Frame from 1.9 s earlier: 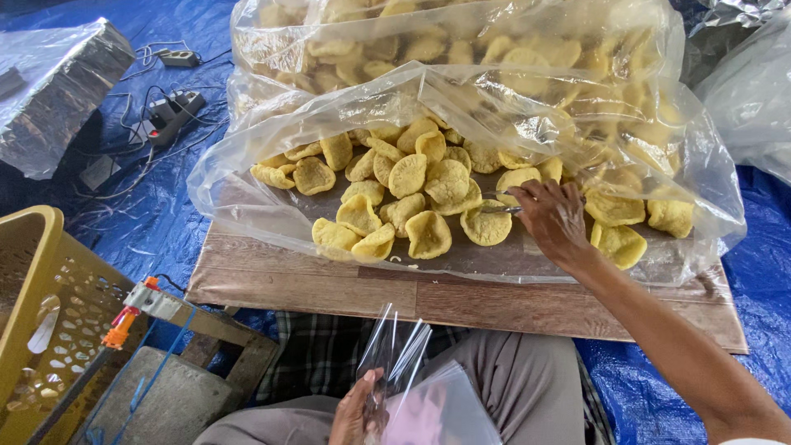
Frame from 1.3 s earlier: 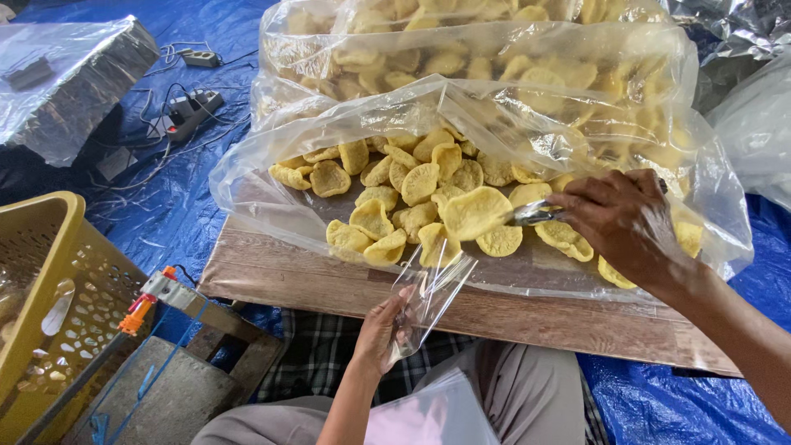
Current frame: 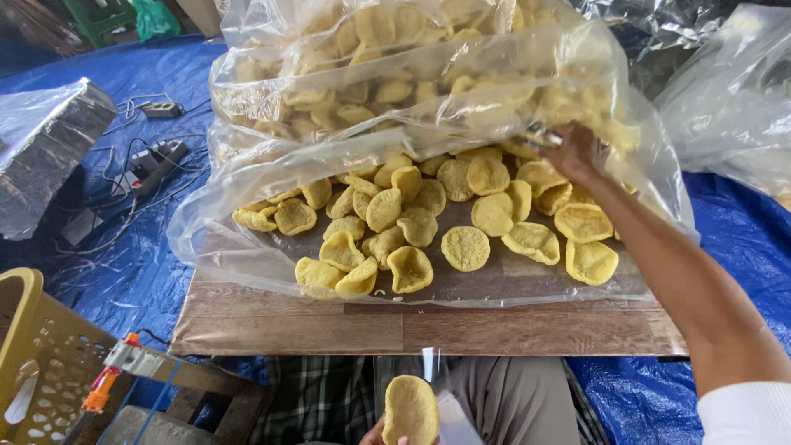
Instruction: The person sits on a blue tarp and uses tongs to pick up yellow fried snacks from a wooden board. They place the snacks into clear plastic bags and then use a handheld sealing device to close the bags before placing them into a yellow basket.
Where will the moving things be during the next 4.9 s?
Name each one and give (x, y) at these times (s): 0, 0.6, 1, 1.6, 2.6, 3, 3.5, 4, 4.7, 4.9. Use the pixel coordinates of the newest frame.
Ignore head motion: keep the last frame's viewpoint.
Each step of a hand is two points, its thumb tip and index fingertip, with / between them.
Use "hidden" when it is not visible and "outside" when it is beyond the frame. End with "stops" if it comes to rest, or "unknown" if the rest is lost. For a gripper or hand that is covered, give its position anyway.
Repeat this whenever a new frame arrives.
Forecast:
metal tongs: (541, 136) (572, 152) (561, 173) (494, 247) (448, 370) (497, 274) (536, 226) (558, 199) (442, 309) (423, 361)
small clear plastic bag: (413, 398) (402, 411) (382, 418) (412, 352) (429, 404) (433, 412) (405, 422) (389, 397) (370, 364) (386, 369)
oval yellow fried snack: (410, 412) (400, 426) (381, 436) (407, 367) outside outside outside (411, 443) (405, 439) (403, 437)
wavy yellow fried snack: hidden hidden hidden (440, 256) (423, 401) (433, 407) (409, 437) (393, 400) (368, 379) (372, 386)
browned round fried snack: hidden hidden hidden hidden (529, 209) (529, 209) (529, 209) (529, 209) (398, 325) (377, 385)
left hand: (410, 420)/(413, 388) (394, 437)/(396, 403) outside/(385, 410) (404, 401)/(409, 357) (424, 420)/(430, 373) (421, 416)/(417, 367) (404, 437)/(405, 405) (404, 423)/(386, 374) (388, 398)/(345, 347) (397, 411)/(354, 357)
right hand: (534, 153)/(545, 136) (567, 169)/(580, 156) (567, 188)/(579, 173) (511, 253)/(503, 226) (481, 365)/(450, 327) (526, 306)/(508, 261) (602, 195)/(600, 185) (567, 214)/(582, 207) (474, 306)/(462, 264) (459, 353)/(446, 317)

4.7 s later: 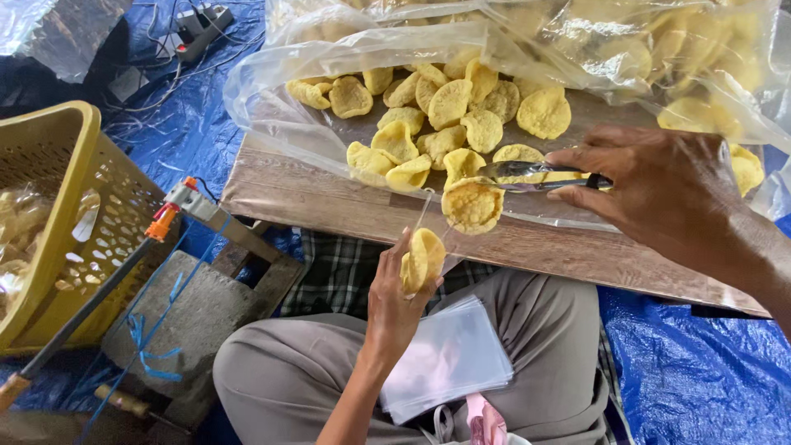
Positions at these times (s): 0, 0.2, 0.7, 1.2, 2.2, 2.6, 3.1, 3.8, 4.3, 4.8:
metal tongs: (544, 176) (516, 222) (561, 130) (575, 162) stops
small clear plastic bag: (426, 247) (442, 254) (433, 264) (379, 269) (121, 309) (162, 306) (155, 306) (229, 306) hidden hidden
oval yellow fried snack: (444, 321) (444, 318) (443, 312) (398, 297) (242, 312) (191, 317) (178, 316) (253, 290) hidden hidden
wavy yellow fried snack: (423, 260) (426, 267) (433, 285) (384, 281) (228, 304) (176, 312) (166, 313) (233, 307) hidden hidden
browned round fried snack: (472, 205) (439, 258) (428, 248) (364, 263) (76, 313) (128, 306) (120, 307) (175, 324) hidden hidden
left hand: (438, 280)/(405, 227) (447, 291)/(412, 238) (390, 261)/(413, 233) (341, 255)/(334, 230) (71, 357)/(60, 351) (98, 327)/(86, 347) (93, 329)/(83, 352) (178, 332)/(185, 326) (398, 285)/(397, 279) (454, 298)/(452, 295)
right hand: (554, 201)/(551, 157) (525, 245)/(518, 210) (533, 162)/(569, 107) (385, 218)/(379, 223) (187, 277)/(173, 267) (164, 251)/(168, 254) (162, 251)/(163, 253) (178, 280)/(193, 279) (358, 215)/(352, 217) (518, 304)/(510, 300)

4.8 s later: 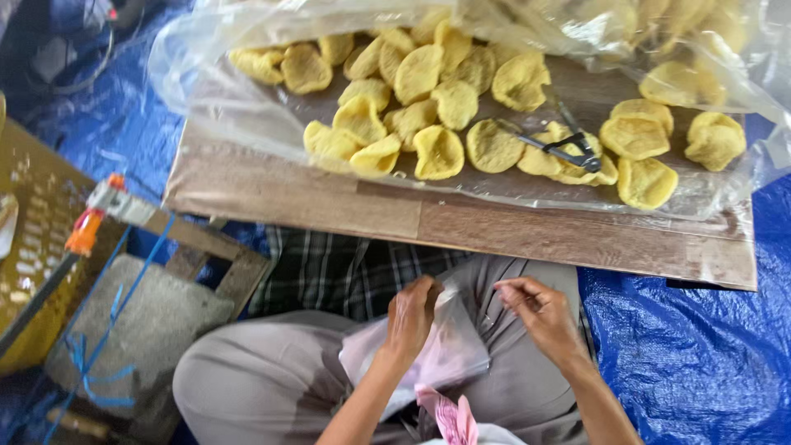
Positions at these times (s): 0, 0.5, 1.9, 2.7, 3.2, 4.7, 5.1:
metal tongs: (562, 141) (562, 141) (480, 170) (493, 197) (498, 188) (550, 136) (516, 130)
small clear plastic bag: (435, 331) (441, 326) (403, 269) (391, 267) (416, 282) (403, 274) (394, 264)
curled yellow fried snack: (438, 152) (438, 152) (438, 152) (432, 183) (438, 179) (413, 288) (403, 278)
flat round yellow fried snack: (494, 146) (494, 146) (494, 146) (494, 146) (494, 146) (494, 146) (469, 123)
left hand: (437, 289)/(436, 287) (448, 300)/(447, 298) (370, 271)/(383, 272) (354, 246)/(374, 254) (372, 257)/(383, 260) (360, 275)/(391, 247) (401, 301)/(385, 238)
right hand: (503, 290)/(495, 286) (462, 300)/(461, 288) (489, 188)/(481, 155) (528, 212)/(510, 187) (531, 207)/(516, 185) (561, 161)/(557, 121) (532, 140)/(529, 117)

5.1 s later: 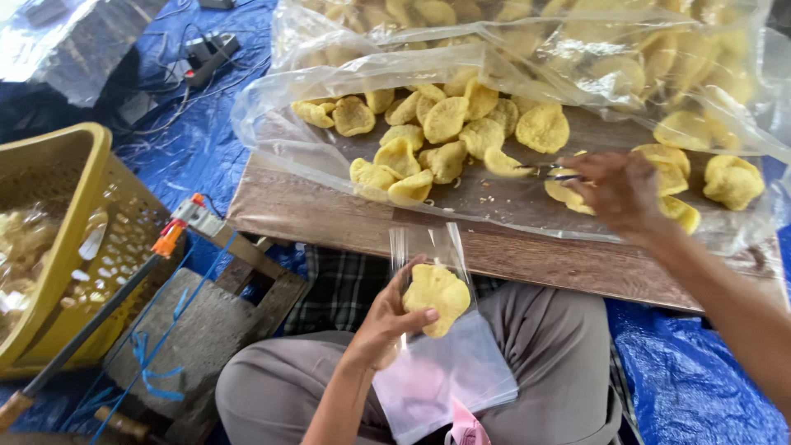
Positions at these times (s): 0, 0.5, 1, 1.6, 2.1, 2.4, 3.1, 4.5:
metal tongs: (550, 172) (537, 245) (530, 257) (526, 250) (527, 323) (512, 292) (489, 176) (438, 157)
small clear plastic bag: (431, 282) (440, 295) (464, 299) (462, 310) (476, 380) (463, 363) (441, 400) (441, 405)
curled yellow fried snack: (436, 298) (432, 302) (434, 310) (448, 332) (463, 409) (454, 402) hidden hidden
flat round yellow fried snack: (507, 163) (489, 276) (483, 294) (480, 281) (487, 361) (462, 350) (440, 397) (439, 405)
left hand: (437, 315)/(424, 258) (438, 336)/(439, 262) (451, 334)/(448, 276) (444, 315)/(453, 288) (431, 344)/(464, 356) (440, 341)/(457, 344) (416, 363)/(433, 358) (432, 406)/(430, 373)
right hand: (565, 181)/(563, 161) (566, 247)/(544, 236) (560, 250)/(541, 243) (556, 244)/(539, 232) (550, 309)/(535, 303) (528, 308)/(510, 294) (491, 178)/(493, 186) (444, 181)/(453, 164)

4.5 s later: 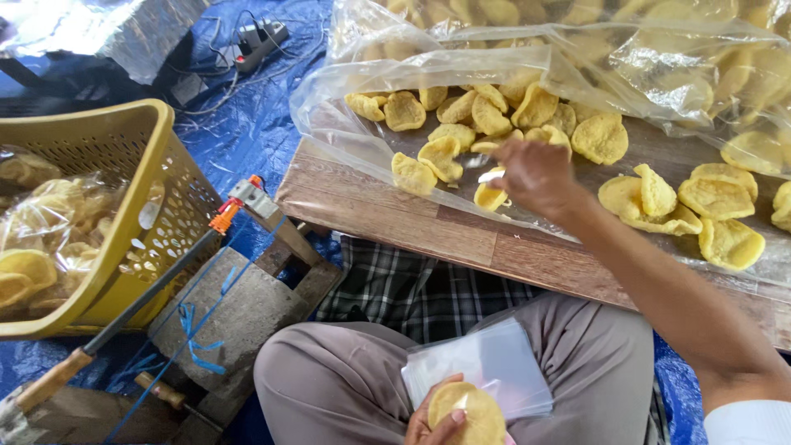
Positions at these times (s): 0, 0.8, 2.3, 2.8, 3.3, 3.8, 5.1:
metal tongs: (488, 161) (584, 164) (601, 209) stops
small clear plastic bag: (467, 414) (421, 287) (352, 294) (300, 292) (265, 306) (222, 307) (311, 309)
curled yellow fried snack: hidden (432, 325) (378, 323) (335, 322) (289, 322) hidden (334, 296)
flat round yellow fried snack: (466, 414) (421, 282) (345, 294) (296, 294) (261, 308) (224, 308) (292, 323)
cupped yellow fried snack: (440, 157) (529, 151) hidden hidden hidden hidden hidden
left hand: (458, 414)/(457, 380) (426, 305)/(406, 254) (292, 277)/(298, 273) (232, 291)/(241, 289) (200, 312)/(203, 298) (174, 330)/(164, 329) (233, 339)/(232, 332)
right hand: (491, 186)/(501, 169) (601, 187)/(604, 164) (372, 244)/(376, 252) (323, 245)/(325, 247) (291, 251)/(272, 248) (246, 268)/(249, 267) (268, 291)/(280, 294)

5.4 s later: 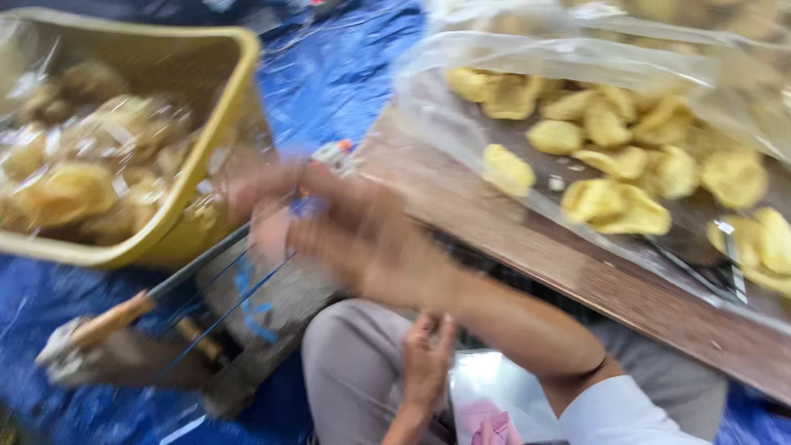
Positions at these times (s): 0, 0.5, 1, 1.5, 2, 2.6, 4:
metal tongs: (714, 269) (714, 269) (714, 269) (692, 244) (720, 212) (743, 207) (717, 242)
small clear plastic bag: hidden (541, 377) (593, 397) (549, 327) (536, 302) (579, 283) (545, 314)
round yellow fried snack: (734, 177) (734, 177) (734, 177) (734, 177) (734, 177) (713, 177) (556, 313)
bent yellow fried snack: (633, 210) (633, 210) (633, 210) (633, 210) (633, 210) (633, 210) (639, 235)
left hand: (455, 322)/(458, 318) (527, 356)/(529, 347) (594, 374)/(583, 367) (531, 335)/(524, 313) (515, 313)/(516, 312) (560, 271)/(563, 274) (555, 325)/(556, 302)
right hand: (275, 254)/(246, 206) (561, 352)/(561, 335) (616, 383)/(622, 380) (649, 265)/(722, 218) (712, 238)/(727, 223) (777, 243)/(766, 228) (731, 274)/(726, 242)

